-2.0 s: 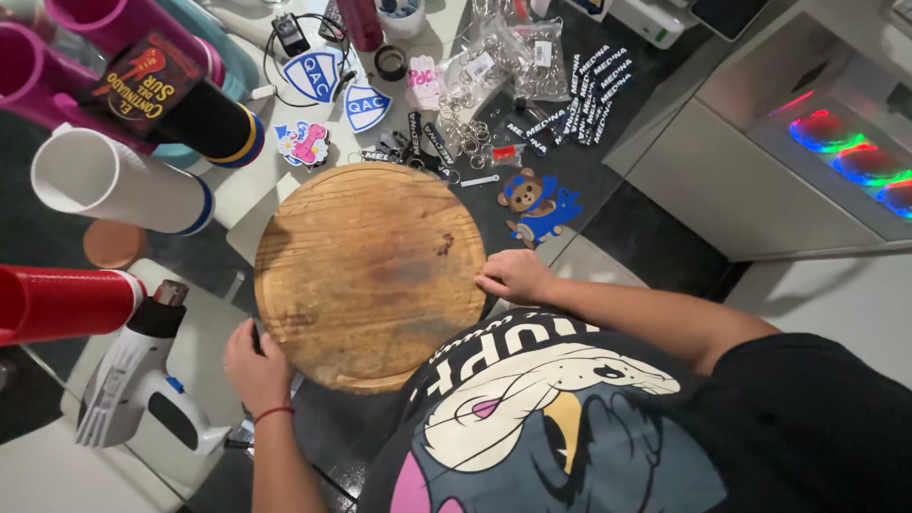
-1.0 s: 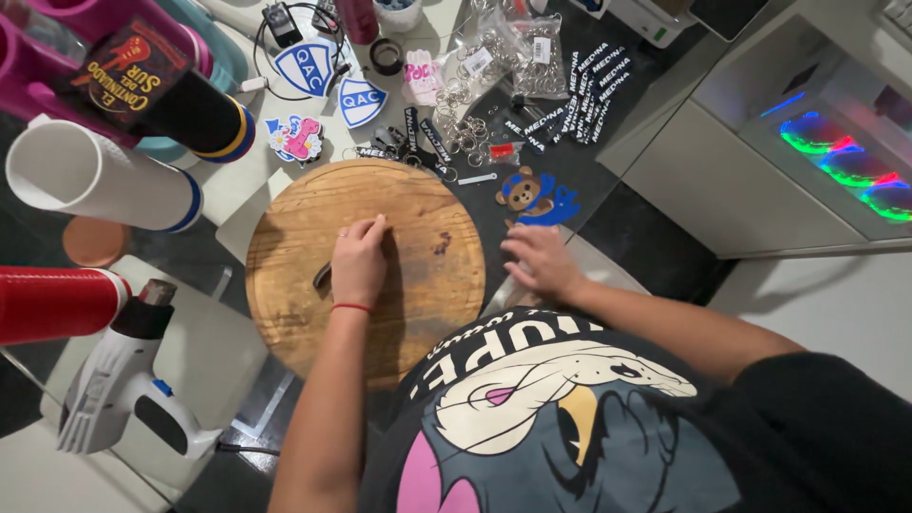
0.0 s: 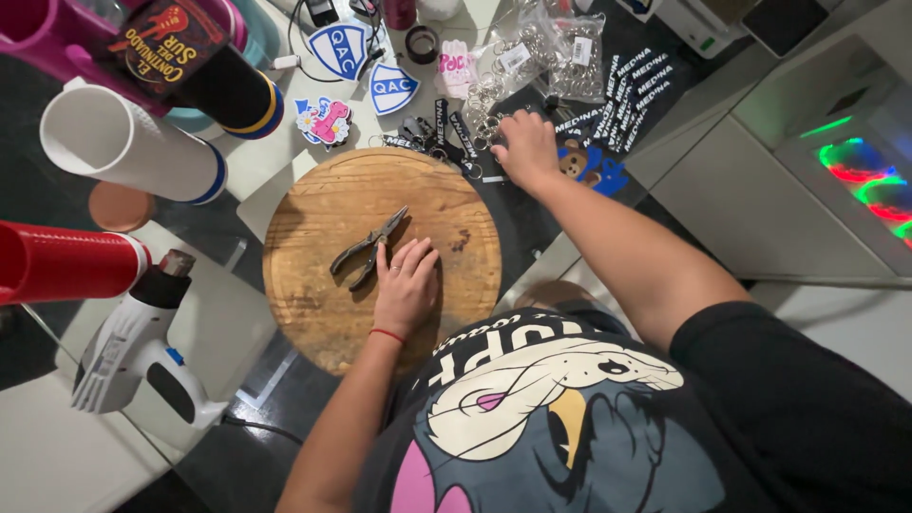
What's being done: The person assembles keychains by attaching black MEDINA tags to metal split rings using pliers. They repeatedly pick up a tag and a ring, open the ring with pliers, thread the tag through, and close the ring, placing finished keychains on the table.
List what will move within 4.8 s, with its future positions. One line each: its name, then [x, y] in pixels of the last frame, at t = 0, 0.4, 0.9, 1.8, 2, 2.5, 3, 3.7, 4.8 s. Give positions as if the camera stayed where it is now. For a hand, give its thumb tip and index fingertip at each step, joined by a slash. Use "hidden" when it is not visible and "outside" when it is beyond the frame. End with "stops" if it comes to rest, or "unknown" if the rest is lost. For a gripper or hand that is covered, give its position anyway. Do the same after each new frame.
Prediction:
black MEDINA tag: [554, 130] [554, 130] [554, 130] [554, 130] [554, 130] [554, 130] [554, 130] hidden [433, 215]
metal split ring with chain: hidden hidden [492, 183] [459, 254] stops
metal split ring with chain: hidden hidden [493, 178] [455, 244] [455, 244] [455, 244] hidden hidden hidden
small metal jump ring: hidden hidden hidden hidden hidden hidden [535, 144] [606, 202] [493, 224]
left hand: [433, 270]/[436, 251] [432, 269]/[437, 250] [436, 263]/[443, 246] [435, 249]/[433, 246] [434, 248]/[432, 246] [437, 249]/[434, 246] [457, 229]/[457, 218] [544, 109]/[545, 111] [476, 221]/[459, 208]
right hand: [494, 150]/[503, 134] [495, 146]/[499, 142] [496, 162]/[493, 159] [518, 138]/[518, 134] [540, 100]/[538, 101] [528, 105]/[531, 110] [538, 143]/[541, 145] [613, 197]/[608, 188] [494, 223]/[543, 234]

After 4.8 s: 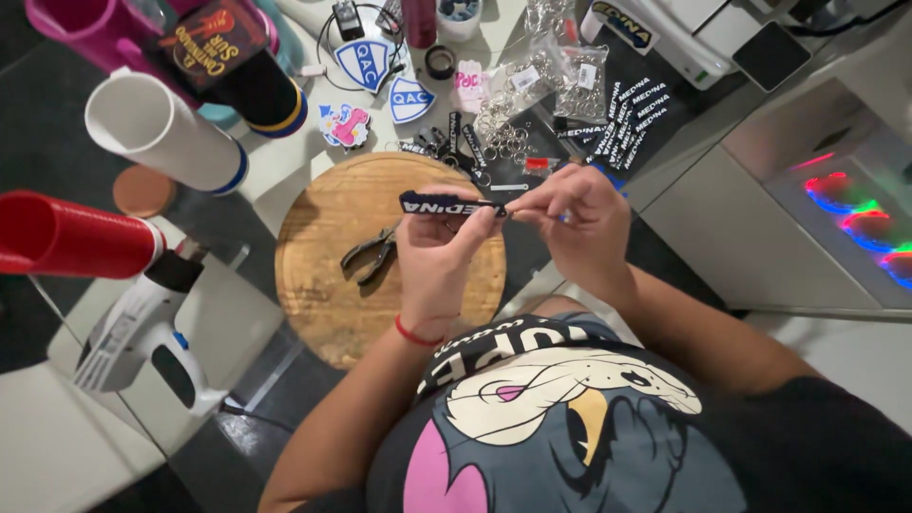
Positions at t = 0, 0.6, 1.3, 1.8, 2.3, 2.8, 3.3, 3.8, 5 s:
black MEDINA tag: [447, 205] [449, 209] [440, 195] [468, 203] [474, 206] [480, 209] [486, 212] [500, 203] hidden
metal split ring with chain: hidden hidden hidden hidden hidden hidden [453, 255] [451, 257] [485, 226]
small metal jump ring: [504, 211] [504, 211] [489, 207] [491, 197] [487, 201] [488, 198] [510, 188] [519, 179] [525, 231]
left hand: [489, 209]/[473, 197] [496, 214]/[475, 203] [482, 204]/[473, 195] [468, 200]/[423, 148] [479, 201]/[486, 202] [473, 204]/[479, 208] [447, 265]/[437, 250] [445, 261]/[437, 254] [501, 221]/[472, 218]
right hand: [506, 210]/[551, 221] [508, 209]/[527, 234] [496, 200]/[491, 216] [492, 198]/[498, 198] [483, 198]/[488, 200] [485, 199]/[486, 206] [516, 186]/[522, 198] [527, 180]/[531, 193] [546, 219]/[543, 241]

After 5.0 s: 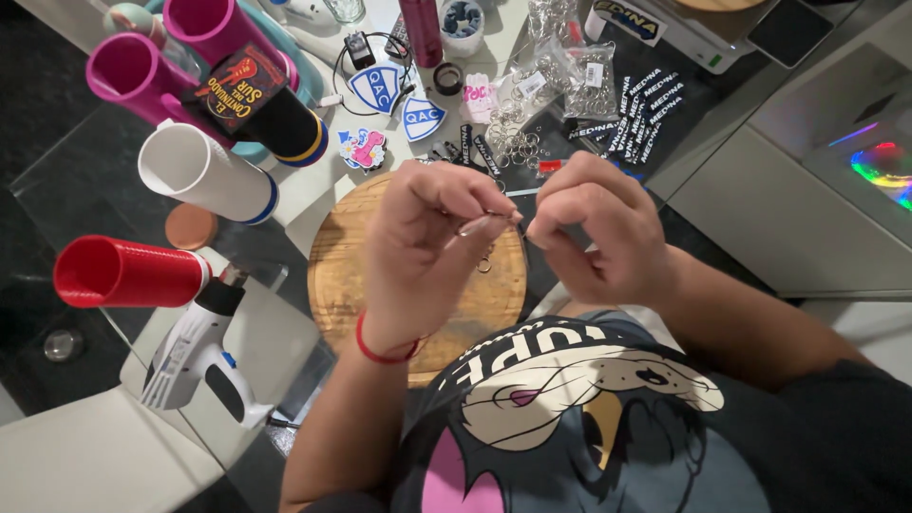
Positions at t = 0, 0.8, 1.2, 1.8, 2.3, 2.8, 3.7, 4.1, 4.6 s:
black MEDINA tag: hidden [527, 246] hidden hidden hidden [715, 205] [698, 239] [693, 240] [688, 229]
metal split ring with chain: [480, 225] [521, 227] [547, 221] [584, 212] [614, 205] [632, 203] [670, 199] [668, 203] [677, 196]
small metal jump ring: [523, 228] [536, 224] [564, 213] [607, 205] [642, 199] [671, 201] [732, 205] [726, 211] hidden
left hand: [497, 219]/[466, 219] [510, 212]/[509, 228] [544, 209]/[529, 222] [610, 192]/[597, 193] [628, 204]/[621, 184] [697, 157]/[726, 170] [721, 180]/[732, 190] [718, 191]/[726, 200] [714, 167]/[728, 193]
right hand: [542, 214]/[541, 235] [551, 217]/[551, 230] [575, 209]/[578, 224] [632, 195]/[632, 203] [669, 200]/[649, 195] [758, 195]/[719, 202] [772, 203]/[742, 207] [759, 206]/[734, 211] [745, 195]/[729, 203]

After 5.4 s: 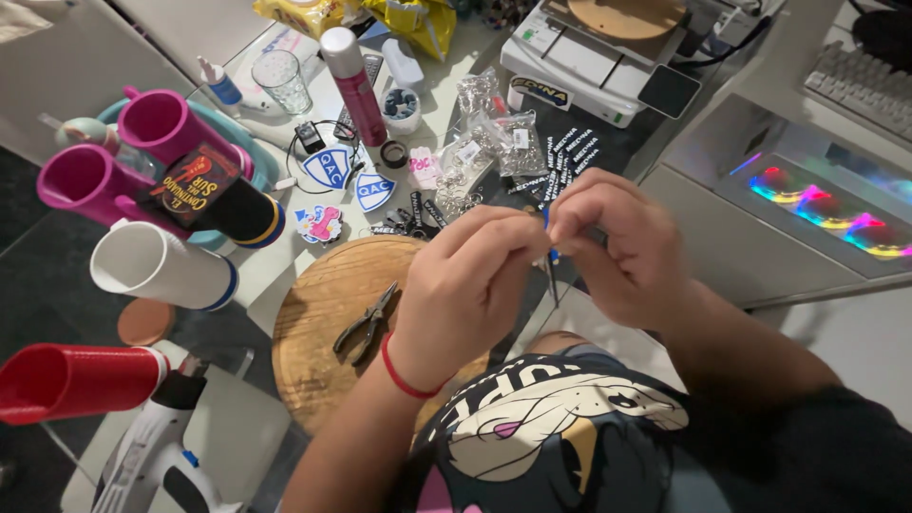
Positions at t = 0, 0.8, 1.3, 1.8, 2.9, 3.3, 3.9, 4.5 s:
needle-nose pliers: [366, 325] [366, 325] [366, 325] [366, 325] [366, 325] [366, 325] [366, 325] [358, 302]
black MEDINA tag: [551, 281] [486, 266] [444, 290] hidden hidden hidden [427, 296] [452, 295]
metal split ring with chain: hidden hidden hidden hidden hidden hidden [415, 307] [448, 302]
small metal jump ring: hidden hidden [434, 270] [426, 275] [419, 285] [425, 289] [443, 283] [460, 274]
left hand: [523, 235]/[540, 247] [467, 262]/[476, 269] [426, 280]/[429, 282] [414, 285]/[419, 288] [404, 293]/[412, 299] [412, 294]/[416, 301] [385, 296]/[379, 279] [369, 326]/[359, 302]
right hand: [564, 229]/[559, 237] [492, 238]/[489, 252] [445, 262]/[453, 274] [439, 265]/[443, 278] [427, 278]/[432, 283] [431, 282]/[436, 287] [447, 277]/[452, 285] [459, 266]/[470, 274]

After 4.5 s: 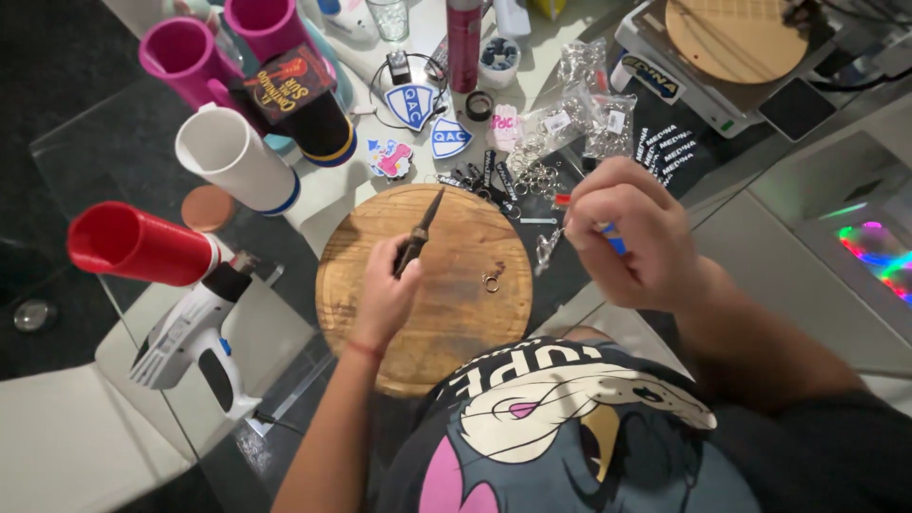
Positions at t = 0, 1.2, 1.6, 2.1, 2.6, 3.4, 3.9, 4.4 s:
needle-nose pliers: [418, 237] [499, 252] [496, 257] [494, 266] [494, 262] [481, 237] [480, 273] [422, 283]
black MEDINA tag: [549, 247] [555, 256] [553, 258] [561, 272] [555, 275] [536, 251] [531, 245] [509, 177]
metal split ring with chain: [543, 252] [548, 265] [548, 266] [549, 269] [551, 273] [522, 253] [514, 246] [516, 229]
small metal jump ring: [564, 227] [576, 235] [574, 239] [571, 258] [568, 257] [539, 216] hidden hidden
left hand: [421, 264]/[415, 238] [448, 250]/[467, 212] [455, 246]/[466, 223] [455, 248]/[466, 232] [453, 242]/[461, 220] [454, 249]/[468, 221] [470, 296]/[474, 272] [433, 285]/[437, 283]
right hand: [567, 217]/[574, 229] [590, 226]/[588, 240] [591, 227]/[588, 245] [588, 236]/[589, 254] [579, 242]/[585, 258] [537, 243]/[527, 197] [533, 247]/[521, 248] [510, 191]/[511, 164]

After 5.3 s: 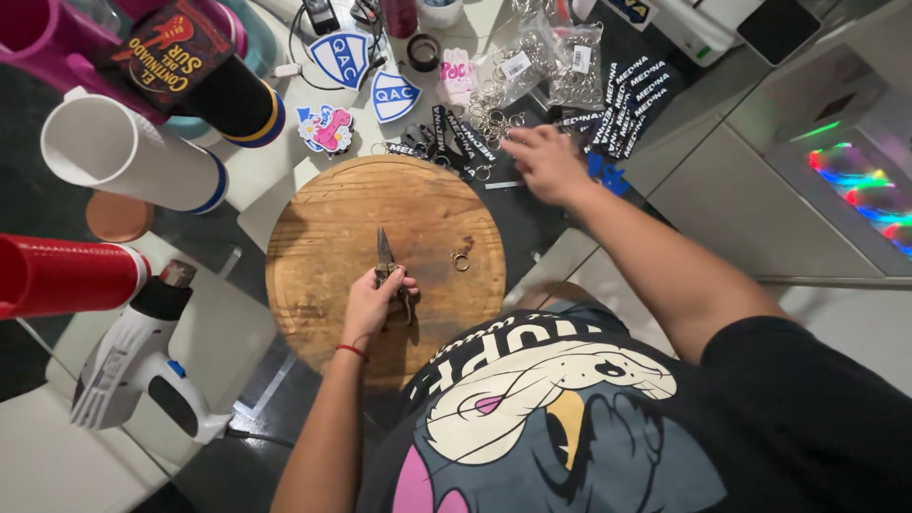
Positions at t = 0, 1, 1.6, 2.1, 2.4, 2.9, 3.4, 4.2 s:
small metal jump ring: hidden hidden hidden [545, 141] [507, 204] [500, 225] [501, 222] [498, 231]
left hand: [403, 271]/[405, 267] [400, 268]/[399, 268] [412, 273]/[388, 281] [413, 265]/[375, 266] [500, 216]/[506, 203] [493, 233]/[504, 227] [492, 227]/[500, 224] [494, 237]/[493, 238]
right hand: [519, 164]/[502, 146] [545, 151]/[545, 140] [528, 143]/[530, 140] [549, 133]/[548, 131] [503, 209]/[505, 205] [497, 228]/[496, 224] [499, 222]/[499, 220] [499, 229]/[504, 234]

